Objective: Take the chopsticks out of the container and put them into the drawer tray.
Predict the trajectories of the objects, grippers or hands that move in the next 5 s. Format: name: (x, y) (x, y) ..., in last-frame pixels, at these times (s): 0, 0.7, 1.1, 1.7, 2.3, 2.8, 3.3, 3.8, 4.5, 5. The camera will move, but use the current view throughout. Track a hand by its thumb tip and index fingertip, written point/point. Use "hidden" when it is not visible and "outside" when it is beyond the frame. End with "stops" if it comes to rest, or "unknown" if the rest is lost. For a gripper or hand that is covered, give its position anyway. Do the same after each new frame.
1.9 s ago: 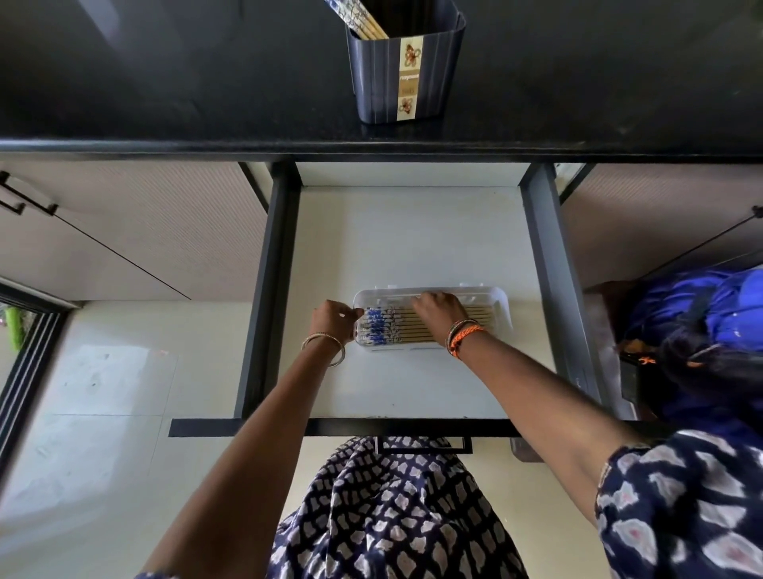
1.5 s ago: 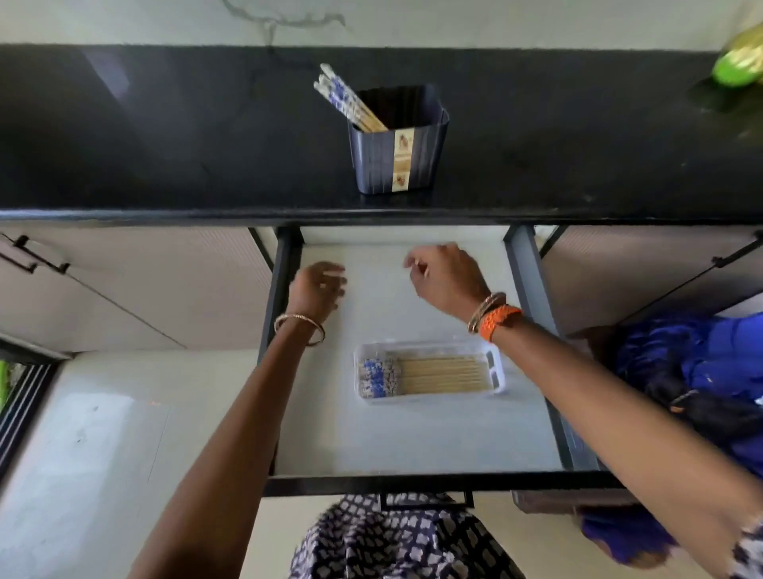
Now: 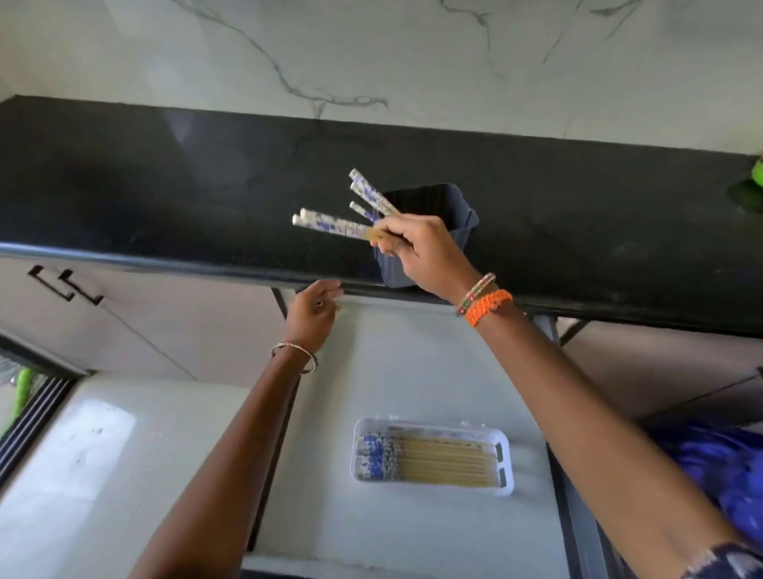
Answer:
wooden chopsticks with blue-white tops: (379, 234) (464, 331) (465, 367) (420, 455) (424, 453) hidden hidden hidden hidden hidden
wooden chopsticks with blue-white tops: (384, 204) (384, 204) (384, 204) (384, 204) (384, 204) (384, 204) (384, 204) (397, 159) (433, 395) (433, 451)
left hand: (326, 304)/(339, 284) (405, 290)/(418, 268) (384, 291)/(401, 268) (358, 459)/(351, 450) (355, 450)/(349, 441) (387, 240)/(387, 210) (387, 239)/(386, 198) (387, 236)/(377, 190) (347, 427)/(340, 407) (352, 451)/(352, 452)
right hand: (383, 238)/(374, 241) (471, 339)/(461, 336) (466, 370)/(448, 355) (447, 468)/(431, 476) (438, 456)/(414, 459) (446, 197)/(426, 194) (419, 198)/(417, 203) (408, 163)/(404, 167) (448, 396)/(438, 402) (436, 453)/(429, 462)

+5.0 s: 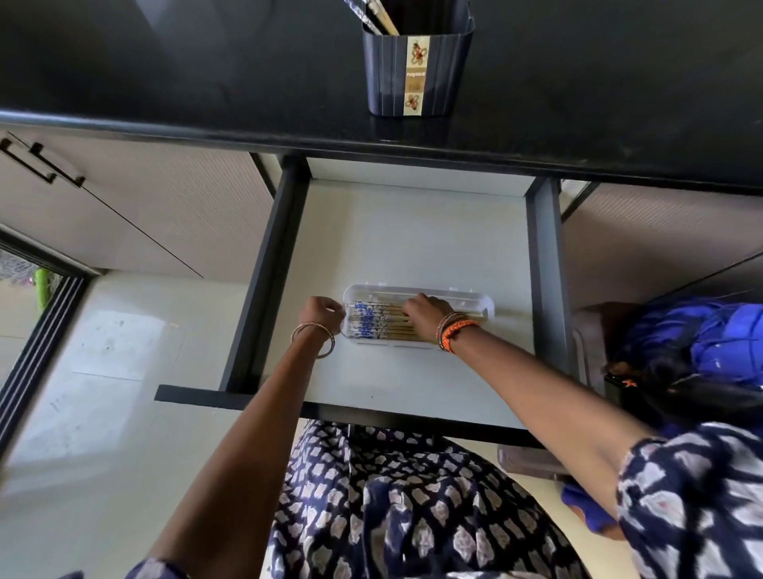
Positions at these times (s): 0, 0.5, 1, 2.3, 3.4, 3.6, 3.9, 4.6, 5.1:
wooden chopsticks with blue-white tops: (385, 19) (385, 19) (385, 19) (386, 26) (381, 73) (417, 247) (418, 305) (412, 315) hidden
left hand: (342, 313)/(343, 315) (339, 320)/(345, 320) (337, 319)/(345, 319) (366, 48)/(361, 44) (317, 173)/(335, 171) (327, 275)/(336, 271) (343, 313)/(341, 294) (333, 318)/(340, 302) (329, 265)/(336, 249)
right hand: (423, 313)/(416, 322) (428, 313)/(407, 311) (426, 312)/(410, 318) (391, 34)/(395, 31) (406, 75)/(388, 72) (427, 249)/(410, 249) (425, 306)/(405, 299) (423, 314)/(407, 309) (405, 255)/(392, 256)

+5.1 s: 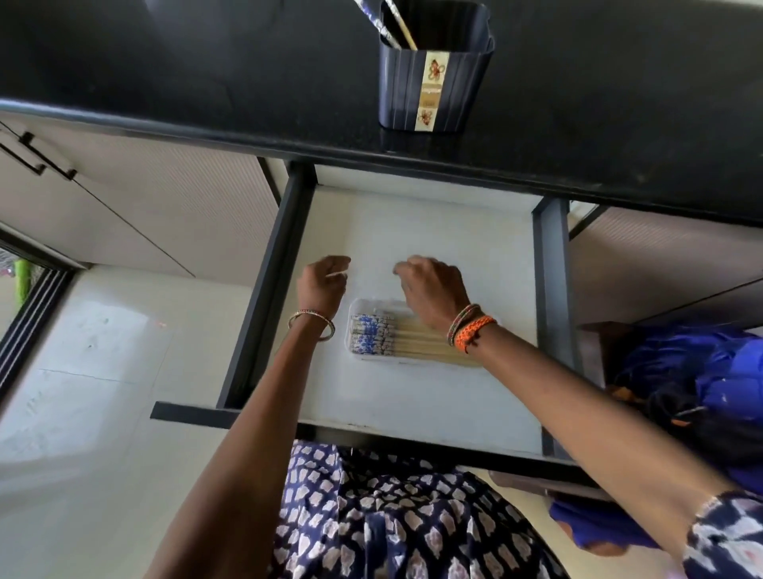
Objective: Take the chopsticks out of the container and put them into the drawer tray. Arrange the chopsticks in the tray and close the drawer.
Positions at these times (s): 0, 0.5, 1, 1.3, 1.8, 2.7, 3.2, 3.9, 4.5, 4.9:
grey kitchen drawer with black handle: (411, 316) (411, 316) (411, 316) (411, 316) (411, 316) (411, 316) (413, 308) (410, 297) (420, 237) (422, 223)
wooden chopsticks with blue-white tops: (399, 36) (399, 36) (398, 29) outside (420, 273) (424, 343) hidden hidden hidden hidden
left hand: (337, 280)/(345, 263) (379, 54)/(380, 31) (383, 51)/(381, 18) (356, 68)/(372, 32) (306, 265)/(323, 239) (366, 347)/(372, 340) (358, 441)/(368, 429) (354, 423)/(360, 415) (382, 264)/(373, 261) (392, 193)/(391, 145)
right hand: (417, 273)/(403, 273) (430, 24)/(428, 34) (388, 50)/(389, 55) outside (419, 276)/(411, 278) (421, 348)/(418, 355) (410, 389)/(410, 381) (404, 442)/(430, 438) (461, 288)/(465, 273) (468, 203)/(484, 158)

